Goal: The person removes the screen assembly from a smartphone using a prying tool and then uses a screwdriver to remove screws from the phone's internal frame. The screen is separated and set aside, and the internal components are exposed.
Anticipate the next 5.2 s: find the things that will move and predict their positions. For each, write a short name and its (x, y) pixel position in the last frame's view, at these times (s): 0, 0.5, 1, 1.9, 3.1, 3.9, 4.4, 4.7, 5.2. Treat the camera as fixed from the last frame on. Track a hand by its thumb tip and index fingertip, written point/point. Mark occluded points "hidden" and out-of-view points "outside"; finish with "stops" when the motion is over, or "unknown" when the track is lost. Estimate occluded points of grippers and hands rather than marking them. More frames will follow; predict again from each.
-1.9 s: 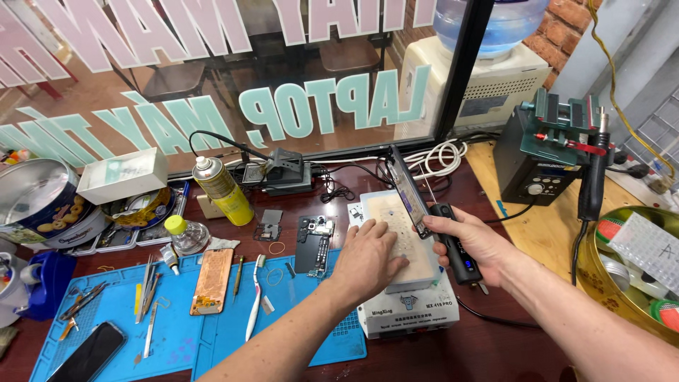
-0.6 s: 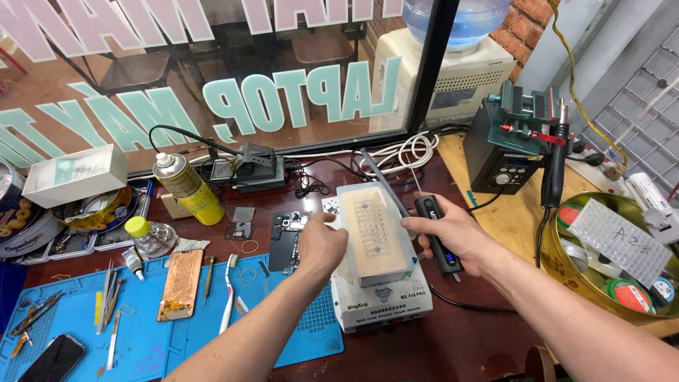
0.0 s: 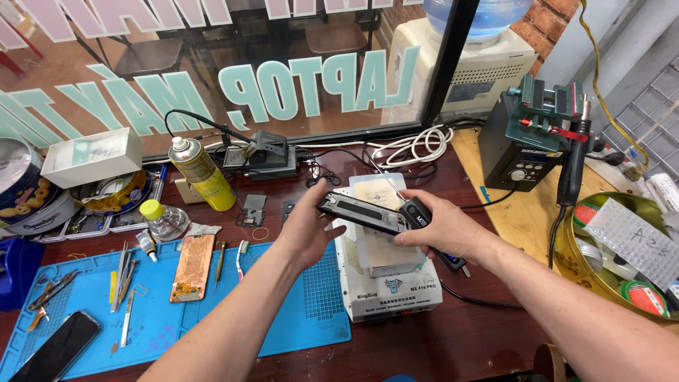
black electric screwdriver-style tool: (433, 233) (431, 241) (434, 238) (478, 250) (481, 251) (465, 238) (465, 240) (483, 252) (491, 266)
left hand: (323, 179)/(338, 188) (347, 187)/(348, 188) (341, 184)/(343, 183) (345, 195)/(334, 185) (342, 199)/(333, 187) (342, 200)/(333, 188) (344, 198)/(337, 187) (342, 181)/(333, 171) (336, 177)/(330, 164)
right hand: (394, 241)/(398, 195) (395, 248)/(393, 206) (399, 242)/(399, 192) (438, 240)/(425, 222) (439, 235)/(427, 225) (426, 225)/(411, 217) (425, 227)/(412, 212) (440, 238)/(423, 219) (451, 250)/(433, 234)

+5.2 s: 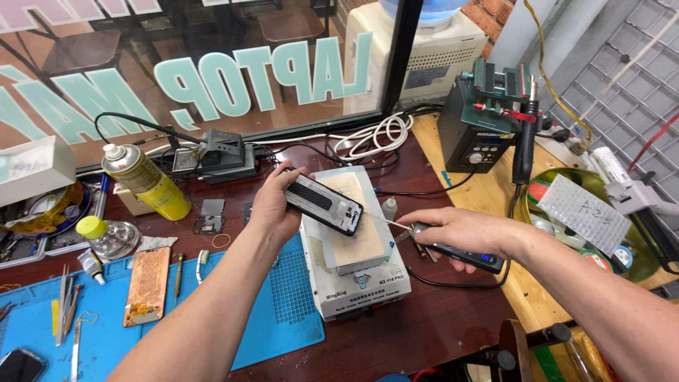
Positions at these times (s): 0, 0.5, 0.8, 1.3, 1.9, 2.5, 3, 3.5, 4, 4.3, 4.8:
smartphone frame: (324, 204) (321, 198) (322, 196) (322, 196) (322, 197) (321, 194) (321, 192) (323, 193) (323, 192) (318, 193) (307, 226)
black electric screwdriver-style tool: (455, 249) (450, 245) (452, 248) (448, 246) (446, 253) (444, 260) (446, 266) (440, 270) (431, 270) (433, 258) (471, 215)
left hand: (295, 172)/(289, 159) (293, 171)/(290, 152) (293, 171)/(290, 154) (296, 169)/(297, 155) (296, 171)/(296, 158) (296, 168)/(295, 155) (299, 165)/(298, 147) (300, 166)/(299, 148) (301, 169)/(299, 151) (285, 153)/(298, 153) (371, 152)/(348, 159)
right hand: (415, 237)/(398, 222) (410, 231)/(395, 216) (412, 234)/(394, 219) (409, 230)/(395, 216) (407, 238)/(391, 224) (411, 248)/(386, 233) (409, 253)/(384, 241) (405, 255)/(380, 240) (397, 252)/(374, 235) (406, 229)/(380, 214) (462, 174)/(440, 160)

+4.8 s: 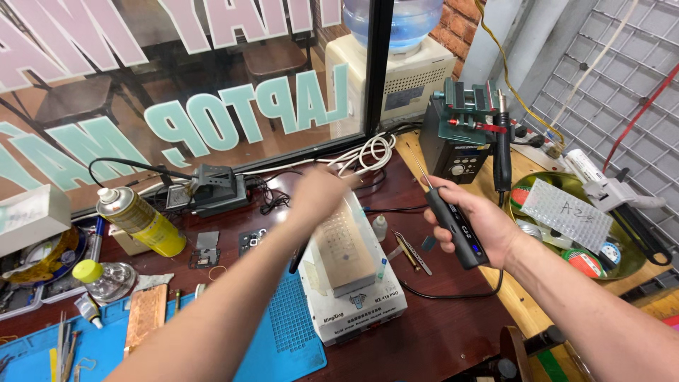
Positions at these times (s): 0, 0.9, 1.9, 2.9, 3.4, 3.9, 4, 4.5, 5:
smartphone frame: (300, 250) (313, 243) (313, 251) (313, 251) (313, 251) (313, 251) (313, 251) (313, 251) (342, 236)
black electric screwdriver-style tool: (455, 227) (437, 248) (341, 253) (322, 257) (339, 247) (343, 262) (341, 257) (370, 251) (423, 246)
left hand: (356, 174)/(335, 183) (386, 215)/(367, 201) (302, 196)/(313, 195) (294, 186)/(300, 181) (298, 182)/(306, 182) (284, 194)/(291, 188) (282, 185)/(289, 181) (249, 176)/(262, 180) (342, 259)/(327, 217)
right hand: (442, 190)/(422, 177) (421, 209)/(397, 202) (310, 214)/(306, 224) (291, 215)/(295, 231) (307, 205)/(305, 216) (304, 229)/(311, 243) (302, 225)/(309, 238) (327, 231)/(320, 229) (391, 208)/(398, 231)

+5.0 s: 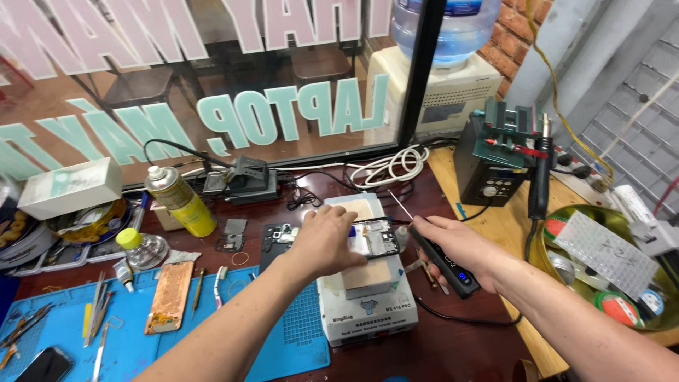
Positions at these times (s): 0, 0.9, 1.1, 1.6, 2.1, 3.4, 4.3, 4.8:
smartphone frame: (362, 240) (355, 206) (352, 212) stops
black electric screwdriver-style tool: (442, 260) (452, 266) (456, 272) (447, 278) (445, 277) (431, 284) stops
left hand: (360, 263)/(350, 220) (338, 209)/(337, 200) (340, 208)/(338, 200) (333, 215)/(333, 200) stops
right hand: (414, 218)/(418, 242) (424, 226)/(420, 229) (419, 244)/(412, 230) (417, 255)/(409, 238) (413, 254)/(408, 238) (404, 259)/(398, 243) (401, 262)/(398, 244) (399, 263)/(396, 243)

